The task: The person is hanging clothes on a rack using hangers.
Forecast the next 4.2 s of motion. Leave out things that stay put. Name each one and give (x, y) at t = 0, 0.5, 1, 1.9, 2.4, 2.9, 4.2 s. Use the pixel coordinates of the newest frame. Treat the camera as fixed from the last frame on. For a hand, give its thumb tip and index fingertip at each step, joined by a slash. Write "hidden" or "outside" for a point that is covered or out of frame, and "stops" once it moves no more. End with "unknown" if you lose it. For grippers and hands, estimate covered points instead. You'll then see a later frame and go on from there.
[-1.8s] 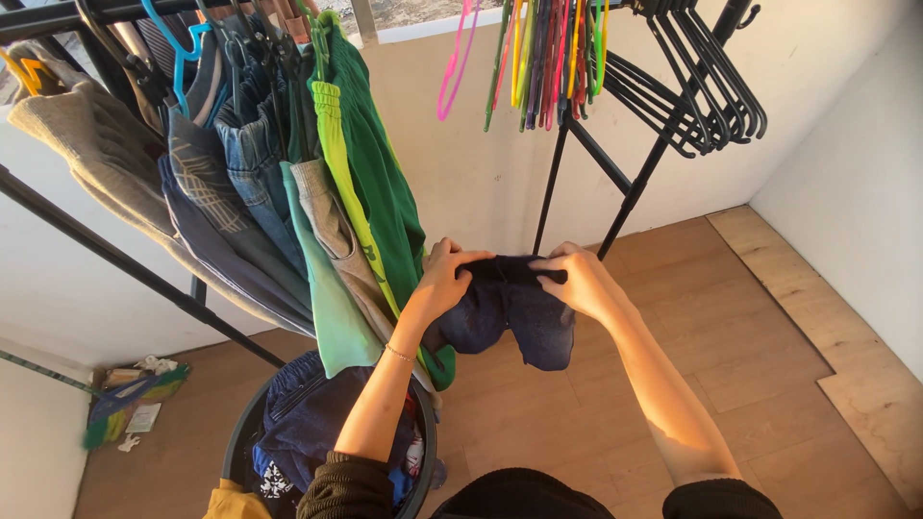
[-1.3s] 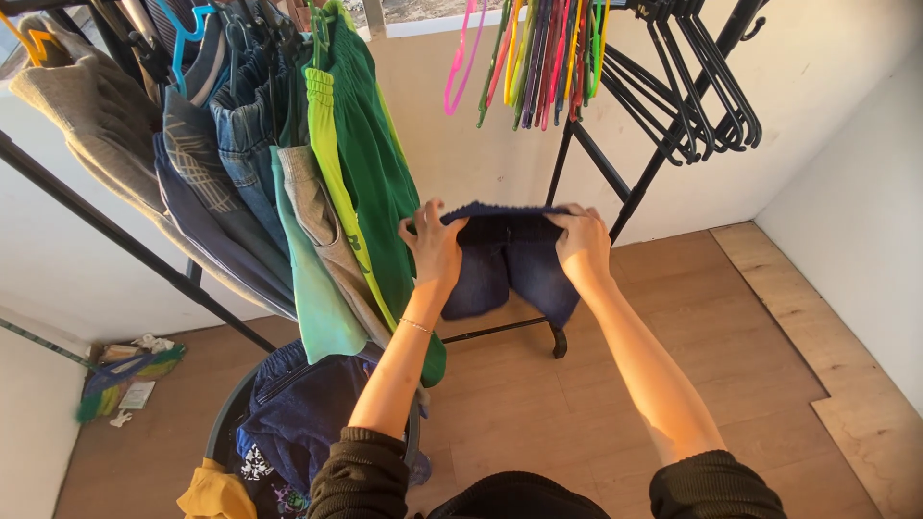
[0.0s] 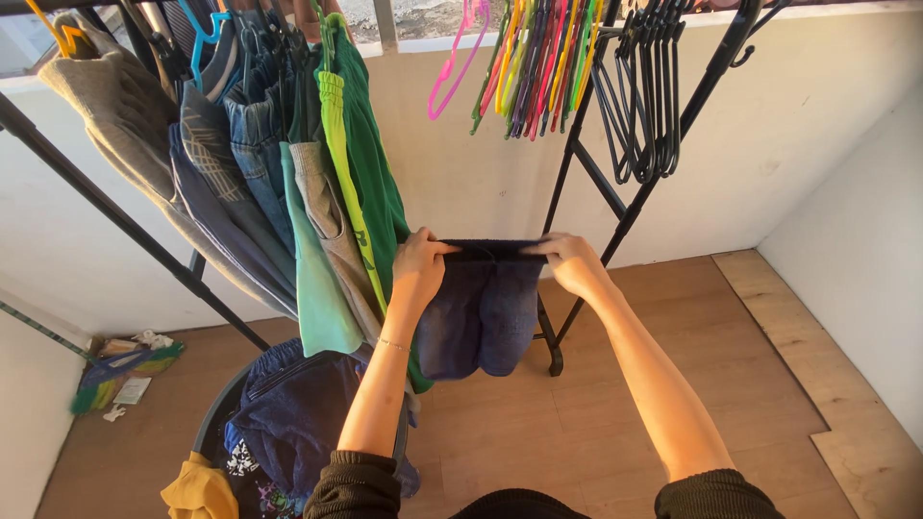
navy shorts: (483, 306) (500, 289) (503, 250) (484, 265) (479, 266) (467, 265) (445, 251)
pink hanger: (457, 55) (457, 55) (457, 55) (457, 55) (457, 55) (457, 55) (477, 56)
left hand: (438, 254)/(459, 252) (445, 235)/(467, 213) (465, 205)/(466, 186) (454, 207)/(445, 190) (455, 215)/(443, 197) (406, 204)/(412, 195) (406, 226)/(403, 197)
right hand: (552, 251)/(524, 250) (539, 211)/(524, 216) (577, 137)/(574, 130) (525, 169)/(547, 159) (532, 158)/(553, 140) (494, 166)/(506, 163) (445, 108)/(473, 99)

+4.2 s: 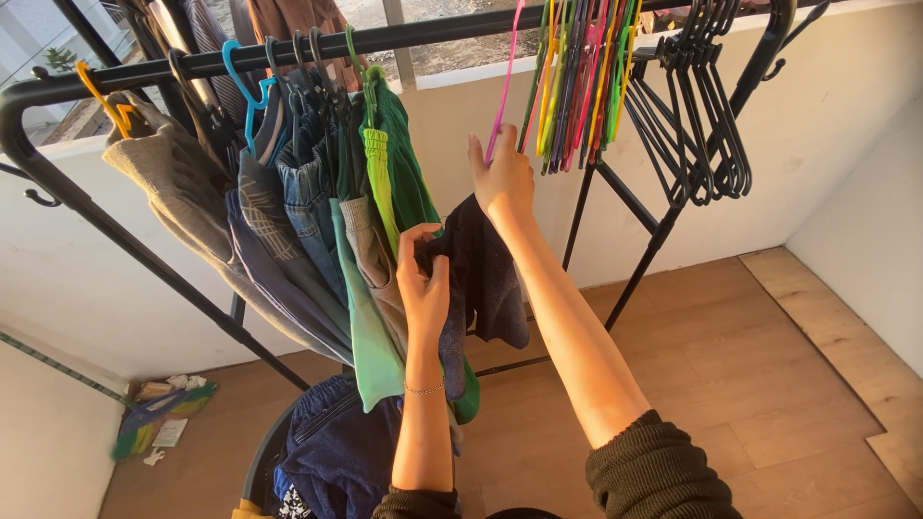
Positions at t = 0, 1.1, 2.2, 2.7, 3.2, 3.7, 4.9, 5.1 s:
navy shorts: (480, 281) (514, 350) (532, 380) (544, 384) (547, 366) (613, 372) (555, 359) (556, 355)
pink hanger: (505, 89) (492, 229) (626, 301) (571, 312) (573, 316) (612, 297) (549, 295) (544, 298)
left hand: (442, 260)/(439, 232) (458, 281)/(457, 278) (517, 318)/(508, 311) (527, 324)/(523, 315) (496, 311)/(491, 297) (528, 324)/(521, 303) (505, 320)/(505, 313) (501, 319)/(499, 315)
right hand: (473, 140)/(500, 129) (536, 277)/(532, 286) (613, 287)/(643, 286) (546, 312)/(577, 289) (556, 325)/(523, 313) (535, 320)/(536, 310) (569, 296)/(564, 285) (583, 295)/(579, 282)

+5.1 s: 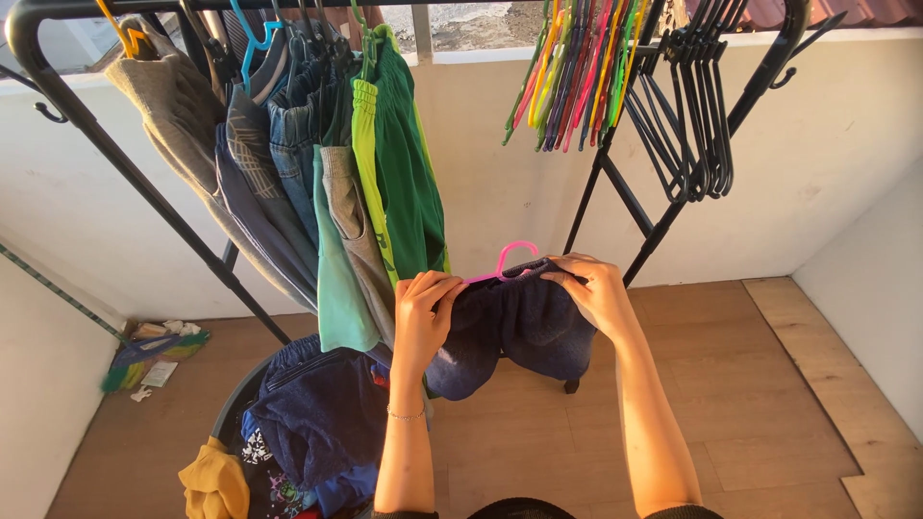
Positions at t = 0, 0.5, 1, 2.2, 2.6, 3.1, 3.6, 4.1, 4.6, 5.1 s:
navy shorts: (512, 329) (517, 335) (500, 326) (505, 323) (504, 320) (467, 303) (451, 160) (446, 171) (441, 179) (438, 175)
pink hanger: (505, 271) (496, 274) (489, 277) (511, 261) (532, 254) (461, 216) (429, 37) (427, 29) (416, 4) (436, 36)
mint green shirt on black hanger: (339, 284) (339, 284) (339, 284) (339, 284) (339, 284) (339, 284) (339, 284) (339, 284) (339, 284) (356, 264)
left hand: (462, 286)/(461, 283) (476, 287)/(471, 286) (463, 282)/(460, 279) (450, 271)/(443, 245) (448, 273)/(440, 267) (420, 268)/(412, 253) (425, 104)/(410, 83) (438, 107)/(421, 86) (229, 30)/(222, 2) (221, 13)/outside
right hand: (548, 275)/(546, 263) (539, 280)/(537, 264) (561, 295)/(559, 282) (523, 236)/(509, 236) (541, 229)/(532, 230) (473, 202)/(469, 163) (467, 162)/(461, 112) (484, 140)/(477, 94) (405, 62)/(381, 17) (332, 50)/outside

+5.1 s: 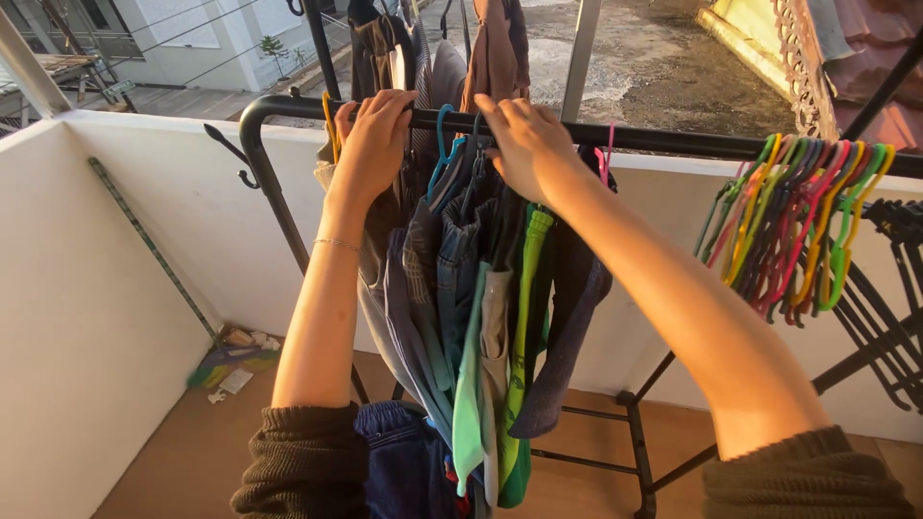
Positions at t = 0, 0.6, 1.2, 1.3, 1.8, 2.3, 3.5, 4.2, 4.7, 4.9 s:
navy shorts: (574, 296) (654, 294) (641, 330) (642, 330) (601, 291) stops
pink hanger: (606, 159) (604, 147) (602, 127) (607, 123) (594, 152) stops
mint green shirt on black hanger: (469, 375) (553, 322) (553, 318) (550, 318) (528, 329) (498, 311) (482, 337) (524, 230) (524, 123) (525, 129)
green pants with lime stripe on green hanger: (529, 317) (634, 258) (622, 254) (622, 253) (598, 250) (567, 265) stops
khaki pants on black hanger: (495, 346) (613, 328) (615, 318) (619, 319) (594, 325) (530, 309) stops
left hand: (404, 115)/(411, 87) (399, 122)/(417, 104) (406, 123)/(420, 103) (406, 118)/(423, 93) (484, 123)/(482, 89) (493, 129)/(501, 102) (510, 215)/(501, 217) (518, 140)/(509, 162) (424, 38)/(423, 14) (437, 63)/(433, 30)
right hand: (493, 155)/(483, 91) (583, 170)/(575, 89) (502, 139)/(495, 91) (515, 146)/(508, 83) (571, 164)/(559, 114) (559, 147)/(567, 107) (567, 64)/(573, 62) (530, 93)/(531, 99) outside/(527, 6) outside/(523, 8)

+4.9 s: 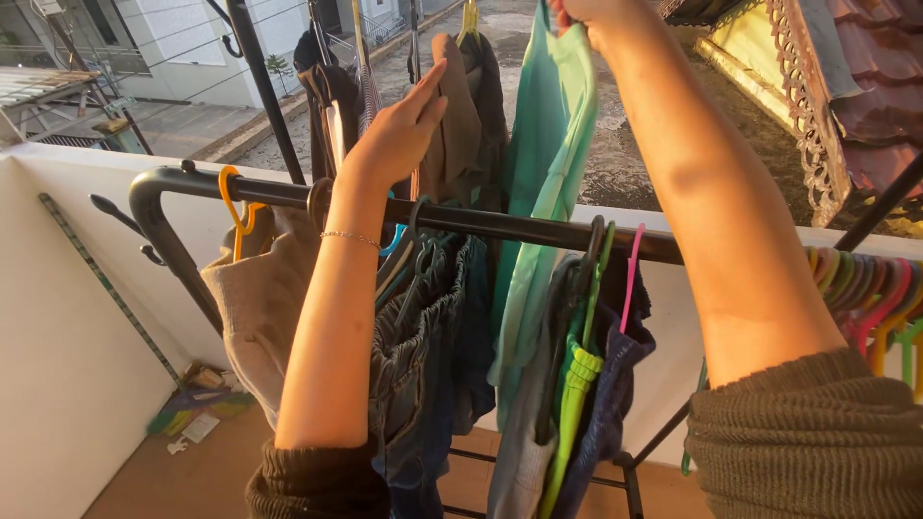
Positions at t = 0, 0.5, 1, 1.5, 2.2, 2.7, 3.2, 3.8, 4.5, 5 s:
navy shorts: (613, 382) (613, 382) (613, 382) (613, 382) (613, 382) (613, 382) (613, 382) (645, 458) (748, 422) outside
pink hanger: (632, 281) (632, 281) (632, 281) (632, 281) (632, 281) (632, 281) (632, 281) (703, 277) (811, 266) (817, 282)
mint green shirt on black hanger: (545, 180) (524, 261) (521, 256) (522, 263) stops
green pants with lime stripe on green hanger: (577, 396) (577, 396) (577, 396) (577, 396) (577, 396) (577, 396) (577, 396) (634, 421) (570, 400) (542, 417)
blue jeans on gray hanger: (425, 360) (425, 360) (425, 360) (425, 360) (506, 402) (527, 423) (407, 422) (426, 452) stops
khaki pants on black hanger: (534, 425) (534, 425) (534, 425) (534, 425) (534, 425) (534, 425) (534, 425) (554, 500) (478, 472) (462, 437)
gray printed shirt on blue hanger: (343, 424) (343, 424) (343, 424) (343, 424) (410, 375) (394, 373) (363, 396) (382, 322) stops
bunch of multicolored hangers: (858, 310) (858, 310) (858, 310) (858, 310) (858, 310) (858, 310) (858, 310) (858, 310) outside outside
left hand: (444, 103)/(440, 61) (459, 85)/(467, 62) (470, 75)/(471, 54) (446, 141)/(450, 112) (404, 259)/(402, 223) (384, 254)/(373, 209) (390, 253)/(390, 225) (653, 394)/(622, 287) (550, 337)/(556, 284) (499, 326)/(506, 286)
right hand: (550, 11)/(549, 34) (527, 93)/(562, 100) (531, 89)/(564, 54) (512, 96)/(526, 58) (561, 301)/(528, 303) (582, 304)/(545, 293) (462, 286)/(403, 266) (663, 293)/(682, 279) (786, 333)/(804, 292) (604, 338)/(623, 322)

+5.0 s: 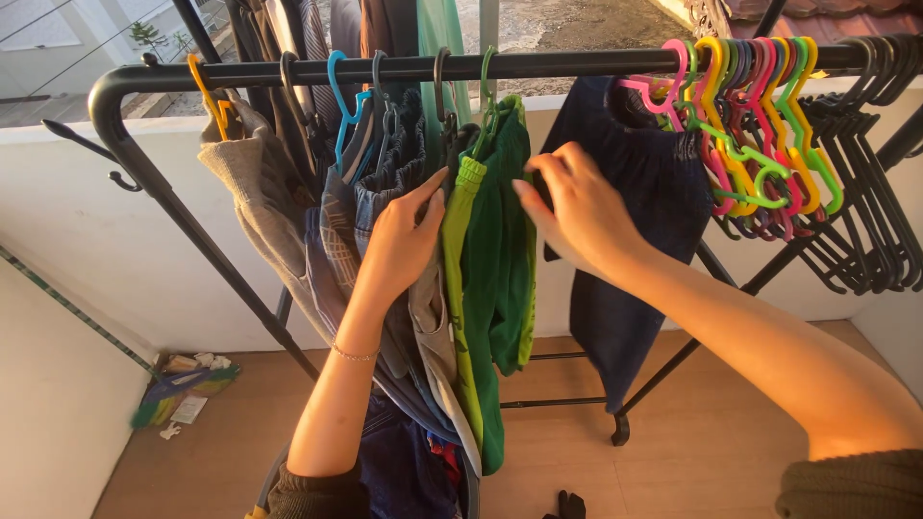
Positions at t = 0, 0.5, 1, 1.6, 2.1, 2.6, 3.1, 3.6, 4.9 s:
green pants with lime stripe on green hanger: (490, 267) (496, 266) (532, 256) (545, 288) (528, 251) (509, 157) (512, 136) (491, 81) (493, 125)
blue jeans on gray hanger: (387, 187) (387, 187) (383, 169) (383, 197) (383, 197) (383, 197) (383, 197) (383, 197) hidden
khaki pants on black hanger: (433, 317) (449, 301) (433, 290) (465, 248) stops
left hand: (440, 196)/(439, 165) (444, 205)/(445, 160) (420, 200)/(420, 159) (482, 136)/(487, 104) (553, 31)/(522, 48) outside outside (434, 3)/outside (454, 12)/outside
right hand: (526, 189)/(538, 172) (493, 204)/(515, 173) (563, 189)/(577, 163) (566, 231)/(578, 208) (543, 157)/(558, 127) (549, 16)/(590, 14) (523, 15)/outside outside (490, 46)/(500, 12)

